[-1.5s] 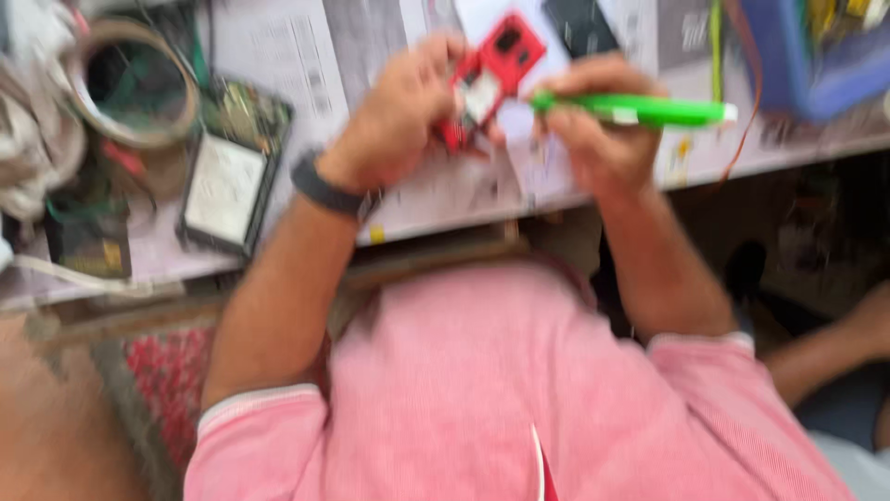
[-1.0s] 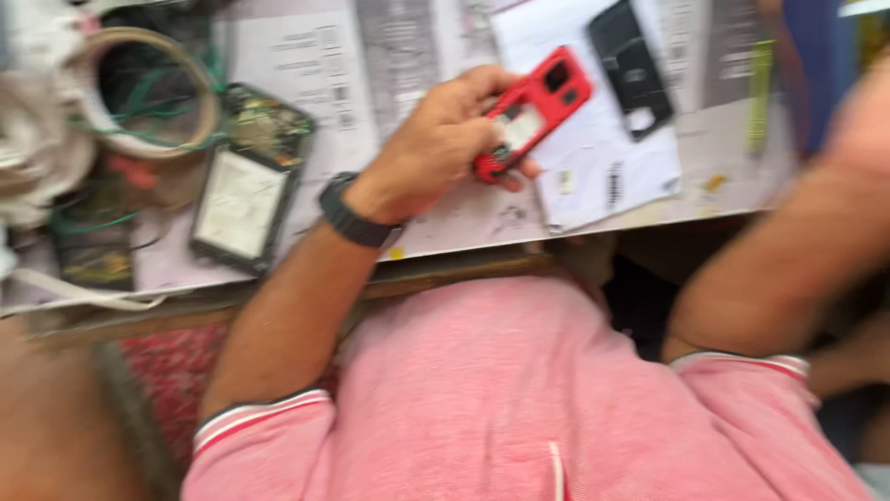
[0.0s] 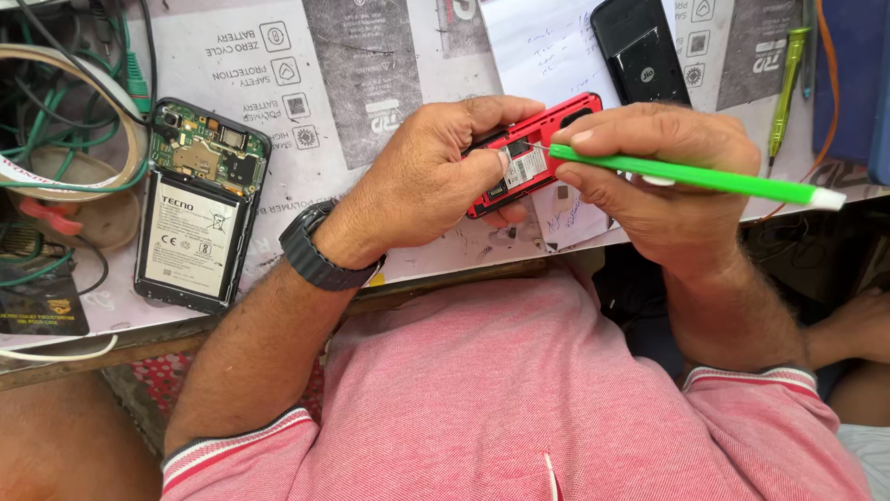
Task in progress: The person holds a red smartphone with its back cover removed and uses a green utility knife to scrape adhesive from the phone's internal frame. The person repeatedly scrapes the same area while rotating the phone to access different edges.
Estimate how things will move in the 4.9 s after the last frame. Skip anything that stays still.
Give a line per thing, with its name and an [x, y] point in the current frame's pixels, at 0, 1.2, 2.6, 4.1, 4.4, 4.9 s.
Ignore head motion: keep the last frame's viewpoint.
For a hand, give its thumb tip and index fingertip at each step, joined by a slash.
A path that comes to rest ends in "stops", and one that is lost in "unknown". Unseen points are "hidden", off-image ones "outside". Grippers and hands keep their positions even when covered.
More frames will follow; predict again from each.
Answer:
red phone without back cover: [534, 153] [527, 116] [493, 98] [515, 106] [508, 107] [515, 114]
green utility knife: [691, 175] [698, 193] [607, 198] [632, 156] [626, 159] [645, 140]
left hand: [495, 163]/[551, 118] [487, 157]/[504, 104] [453, 108]/[474, 102] [477, 129]/[497, 75] [478, 133]/[496, 77] [481, 135]/[506, 80]
right hand: [562, 165]/[582, 136] [570, 189]/[609, 157] [542, 181]/[572, 157] [560, 148]/[584, 117] [556, 151]/[575, 120] [571, 137]/[585, 108]

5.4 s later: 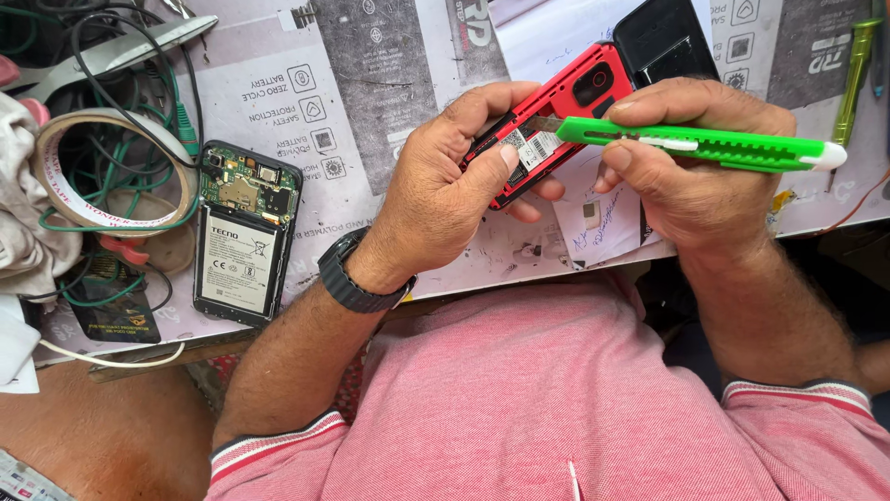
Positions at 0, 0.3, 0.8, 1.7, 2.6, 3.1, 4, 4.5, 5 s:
red phone without back cover: [545, 124] [544, 121] [544, 121] [545, 124] [548, 122] [547, 122] [550, 122] [554, 133] [549, 183]
green utility knife: [695, 142] [695, 134] [691, 132] [690, 142] [698, 144] [695, 140] [694, 147] [701, 176] [715, 161]
left hand: [508, 148]/[537, 90] [504, 146]/[536, 85] [503, 143]/[534, 85] [502, 143]/[536, 89] [508, 148]/[542, 88] [503, 147]/[540, 86] [506, 144]/[538, 89] [514, 152]/[550, 97] [513, 183]/[541, 143]
right hand: [614, 145]/[626, 112] [612, 140]/[625, 115] [613, 139]/[624, 114] [608, 148]/[625, 110] [618, 148]/[634, 114] [616, 147]/[631, 119] [610, 150]/[624, 121] [604, 167]/[622, 140] [615, 174]/[621, 142]

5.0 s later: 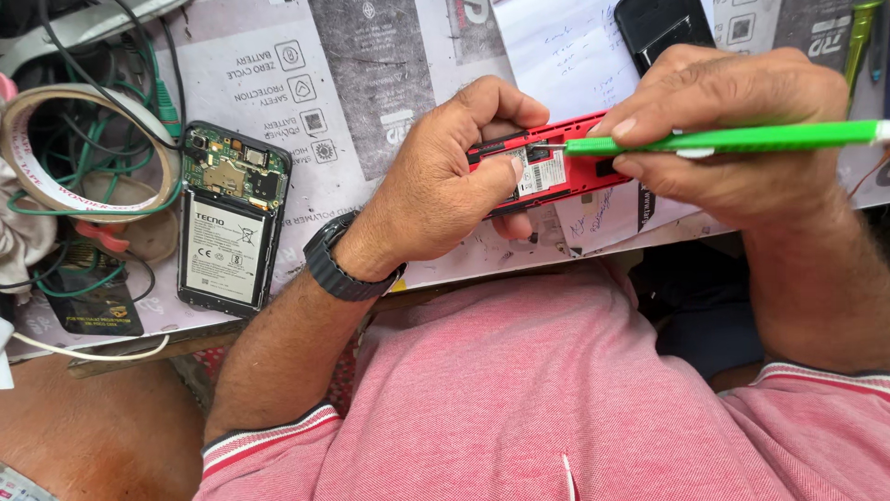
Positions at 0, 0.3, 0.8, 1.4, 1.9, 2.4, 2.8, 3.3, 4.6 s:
red phone without back cover: [548, 164] [551, 166] [558, 170] [563, 166] [562, 154] [542, 104] [533, 102] [539, 143] [557, 133]
green utility knife: [723, 139] [718, 127] [723, 143] [716, 196] [752, 231] [766, 256] [779, 280] [799, 314] [672, 203]
left hand: [510, 164]/[540, 123] [511, 166]/[541, 129] [515, 171]/[552, 132] [519, 168]/[553, 127] [518, 165]/[542, 119] [498, 111]/[516, 97] [491, 115]/[509, 69] [503, 148]/[519, 115] [507, 174]/[508, 138]
right hand: [617, 154]/[624, 119] [621, 152]/[628, 111] [629, 158]/[635, 122] [617, 186]/[640, 154] [641, 211]/[680, 181] [688, 279]/[707, 236] [715, 315]/[719, 259] [730, 311]/[707, 236] [612, 198]/[642, 151]

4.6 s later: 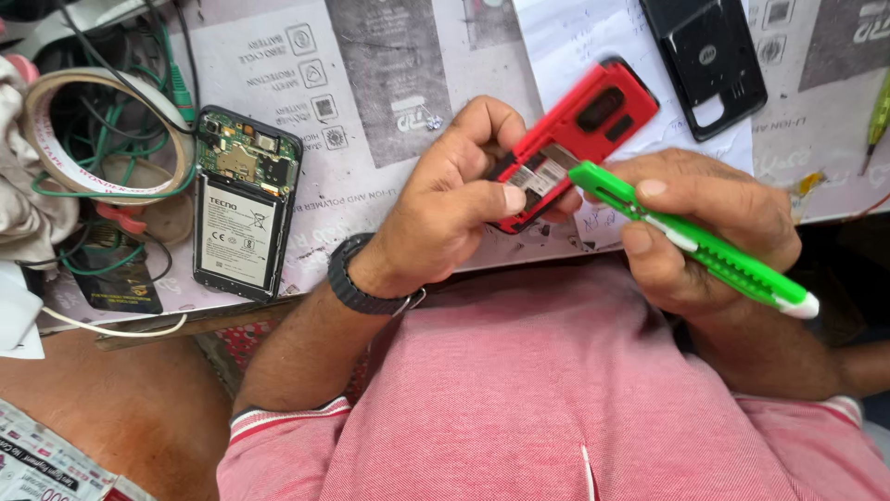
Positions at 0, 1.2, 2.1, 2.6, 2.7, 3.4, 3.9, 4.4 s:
red phone without back cover: [570, 145] [554, 169] [544, 185] [541, 188] [541, 188] [544, 186] stops
green utility knife: [686, 235] [746, 165] [739, 132] [736, 140] [736, 138] [736, 124] [737, 116] [739, 111]
left hand: [514, 186]/[518, 146] [513, 137]/[558, 167] [501, 128]/[571, 166] [504, 131]/[563, 172] [503, 131]/[562, 172] [503, 138]/[564, 171] stops
right hand: [622, 222]/[657, 179] [673, 183]/[687, 149] [640, 146]/[644, 119] [639, 154]/[643, 129] [640, 156]/[641, 127] [636, 148]/[641, 118] stops

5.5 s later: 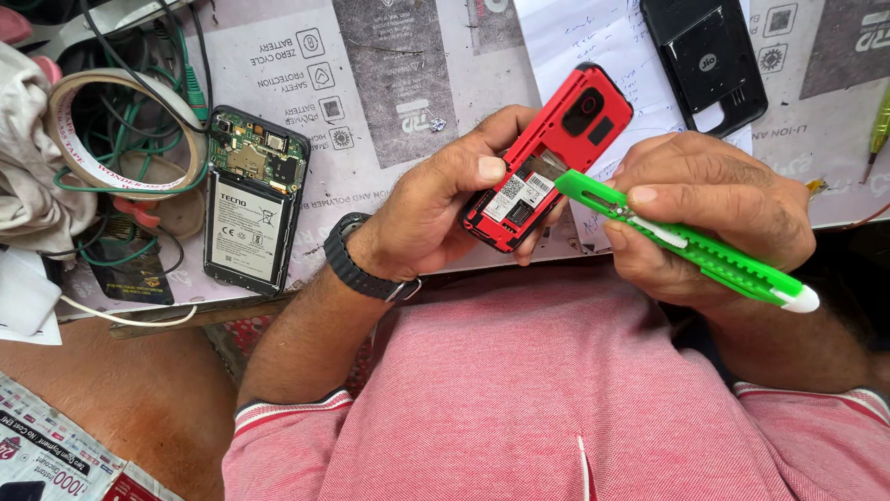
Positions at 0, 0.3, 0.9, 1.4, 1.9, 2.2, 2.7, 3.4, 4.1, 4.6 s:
red phone without back cover: [548, 157] [543, 154] [545, 147] [542, 155] [551, 158] [554, 166] [551, 161] [559, 183] stops
green utility knife: [679, 238] [676, 234] [675, 236] [687, 231] [728, 218] [716, 251] [634, 289] [699, 252] [689, 257] [712, 250]
left hand: [493, 159]/[563, 143] [493, 157]/[558, 130] [491, 165]/[550, 128] [489, 152]/[551, 145] [494, 160]/[565, 151] [507, 195]/[554, 129] [505, 190]/[542, 128] [508, 208]/[553, 138] [512, 212]/[549, 162] [513, 205]/[553, 154]
right hand: [602, 216]/[645, 190] [599, 209]/[643, 184] [601, 203]/[645, 186] [619, 216]/[664, 185] [667, 200]/[700, 163] [662, 231]/[662, 185] [571, 246]/[598, 225] [609, 227]/[618, 209] [611, 251]/[616, 227] [617, 208]/[635, 191]

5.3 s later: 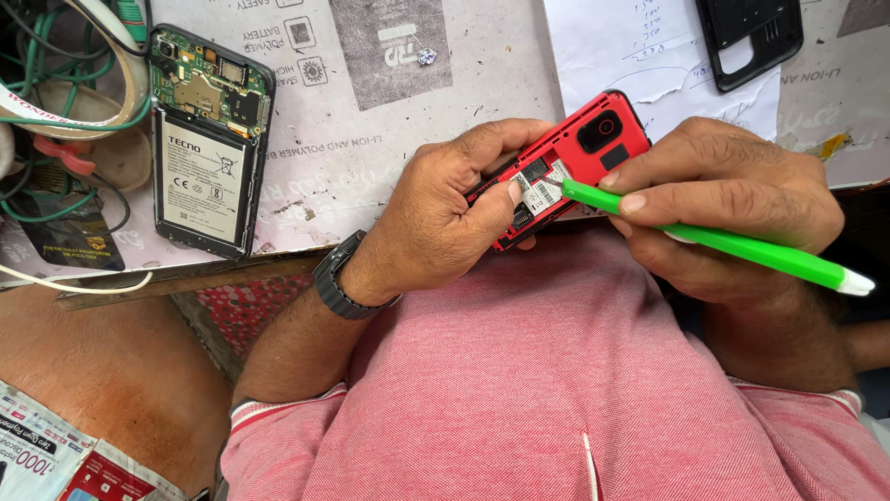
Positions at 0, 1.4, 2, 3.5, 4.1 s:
green utility knife: [709, 235] [713, 219] stops
right hand: [614, 214]/[628, 196] [609, 196]/[637, 168] [611, 198]/[636, 167] [601, 198]/[632, 169] [604, 190]/[636, 163]

